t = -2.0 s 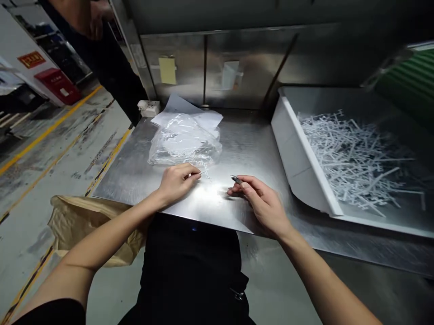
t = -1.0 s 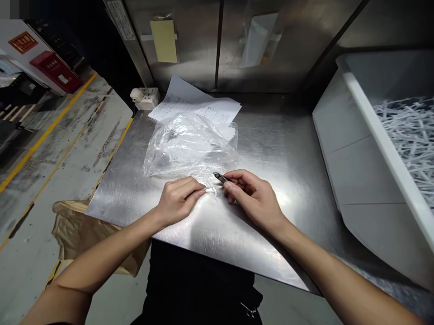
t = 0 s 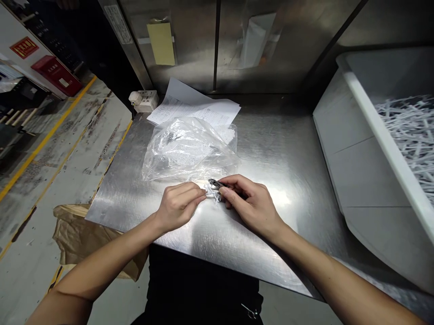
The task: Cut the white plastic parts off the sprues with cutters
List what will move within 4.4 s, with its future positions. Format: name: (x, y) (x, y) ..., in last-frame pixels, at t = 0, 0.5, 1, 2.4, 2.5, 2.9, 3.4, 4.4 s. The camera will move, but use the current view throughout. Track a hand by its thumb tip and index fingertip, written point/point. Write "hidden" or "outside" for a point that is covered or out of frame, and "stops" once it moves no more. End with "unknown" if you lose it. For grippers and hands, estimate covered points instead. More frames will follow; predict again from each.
left hand: (204, 195)/(208, 198) (205, 195)/(208, 196) (205, 195)/(209, 196) (205, 195)/(209, 197) (205, 196)/(209, 197) (206, 196)/(210, 195) (197, 187)/(202, 193) (195, 187)/(200, 195)
right hand: (219, 187)/(217, 186) (223, 187)/(221, 187) (218, 193)/(216, 191) (219, 195)/(216, 191) (218, 194)/(215, 191) (219, 189)/(217, 189) (224, 187)/(222, 184) (223, 190)/(221, 188)

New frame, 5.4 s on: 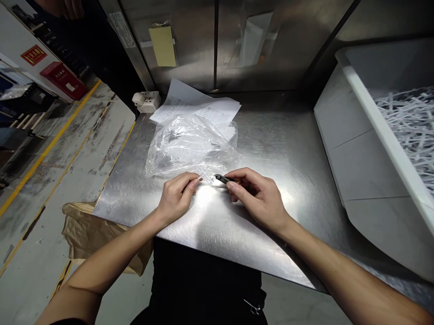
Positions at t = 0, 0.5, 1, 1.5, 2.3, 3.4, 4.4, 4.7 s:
white plastic sprue: (210, 181) (209, 184) (209, 183) (212, 181) (217, 190) stops
left hand: (197, 180)/(201, 183) (197, 180)/(201, 184) (198, 181)/(203, 181) (199, 182)/(204, 185) (205, 192)/(209, 196) stops

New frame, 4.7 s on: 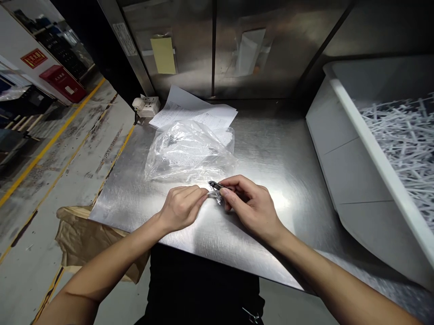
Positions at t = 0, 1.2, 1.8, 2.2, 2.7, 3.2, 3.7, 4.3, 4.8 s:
small metal cutters: (216, 186) (219, 186) (220, 183) (216, 189) (217, 189) (217, 188) (217, 189) (217, 188) (234, 174)
white plastic sprue: (215, 194) (208, 187) (208, 186) (207, 188) (207, 189) (207, 188) (207, 188) (207, 190) (206, 193)
left hand: (206, 195)/(208, 196) (196, 187)/(202, 192) (197, 184)/(199, 193) (197, 185)/(200, 192) (198, 186)/(201, 190) (198, 185)/(201, 187) (198, 186)/(203, 188) (199, 184)/(203, 188) (196, 192)/(201, 192)
right hand: (220, 188)/(218, 187) (223, 187)/(220, 185) (223, 187)/(222, 186) (221, 191)/(218, 189) (221, 190)/(219, 189) (221, 191)/(218, 188) (221, 192)/(218, 190) (220, 189)/(220, 191) (237, 176)/(237, 176)

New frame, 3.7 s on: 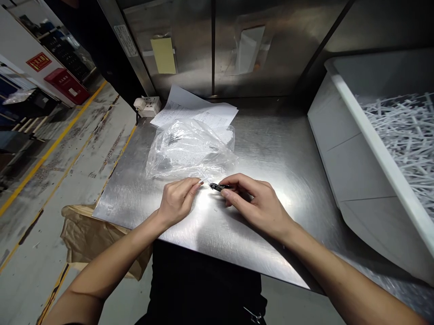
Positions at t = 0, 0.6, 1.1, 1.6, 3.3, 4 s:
small metal cutters: (218, 187) (217, 186) (234, 172) (290, 211) hidden (252, 130)
white plastic sprue: (208, 187) (208, 188) (207, 191) (116, 226) hidden hidden
left hand: (199, 184)/(203, 186) (200, 182)/(204, 187) (197, 190)/(202, 190) (120, 233)/(119, 230) unknown
right hand: (221, 190)/(219, 188) (221, 187)/(220, 189) (237, 173)/(237, 174) (288, 214)/(287, 211) (256, 136)/(257, 132) (251, 130)/(249, 126)

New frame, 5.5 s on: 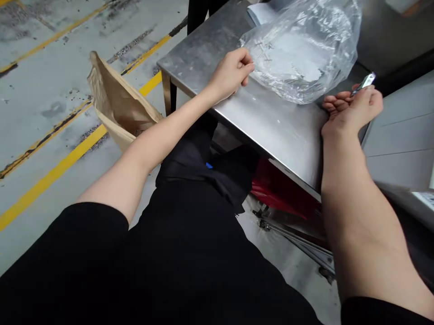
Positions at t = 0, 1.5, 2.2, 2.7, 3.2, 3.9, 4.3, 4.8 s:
small metal cutters: (365, 84) (364, 81) (401, 67) (343, 77) (319, 87) (316, 89) (324, 84) (318, 85)
white plastic sprue: (256, 56) (256, 58) (331, 68) (319, 83) (316, 86) (314, 90) (317, 86) (315, 89)
left hand: (253, 64)/(249, 70) (263, 61)/(251, 69) (314, 80)/(301, 87) (297, 87)/(295, 92) (295, 91)/(293, 93) (293, 95)/(296, 97) (297, 91)/(297, 95) (295, 92)/(297, 94)
right hand: (369, 89)/(360, 87) (373, 70)/(367, 73) (409, 61)/(386, 72) (347, 80)/(342, 80) (324, 90)/(315, 91) (322, 90)/(313, 90) (332, 84)/(319, 90) (325, 87)/(314, 89)

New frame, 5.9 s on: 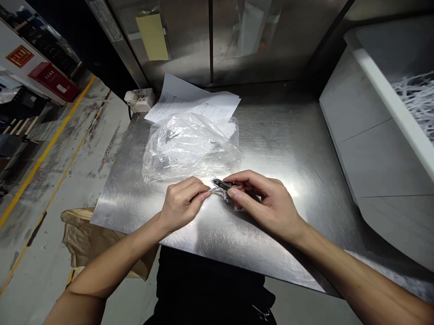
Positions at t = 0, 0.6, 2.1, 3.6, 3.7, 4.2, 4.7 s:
small metal cutters: (221, 185) (221, 182) (226, 179) (227, 177) (228, 176) (228, 179) (226, 184)
white plastic sprue: (219, 192) (221, 191) (212, 182) (213, 179) (213, 179) (216, 181) (211, 179)
left hand: (211, 191)/(212, 194) (211, 192)/(213, 194) (200, 181)/(204, 184) (201, 181)/(203, 182) (201, 182)/(204, 183) (203, 185)/(206, 185) (200, 182)/(200, 181)
right hand: (227, 189)/(223, 184) (227, 183)/(223, 183) (231, 179)/(227, 181) (232, 179)/(228, 179) (235, 178)/(231, 177) (235, 182)/(230, 178) (234, 185)/(228, 182)

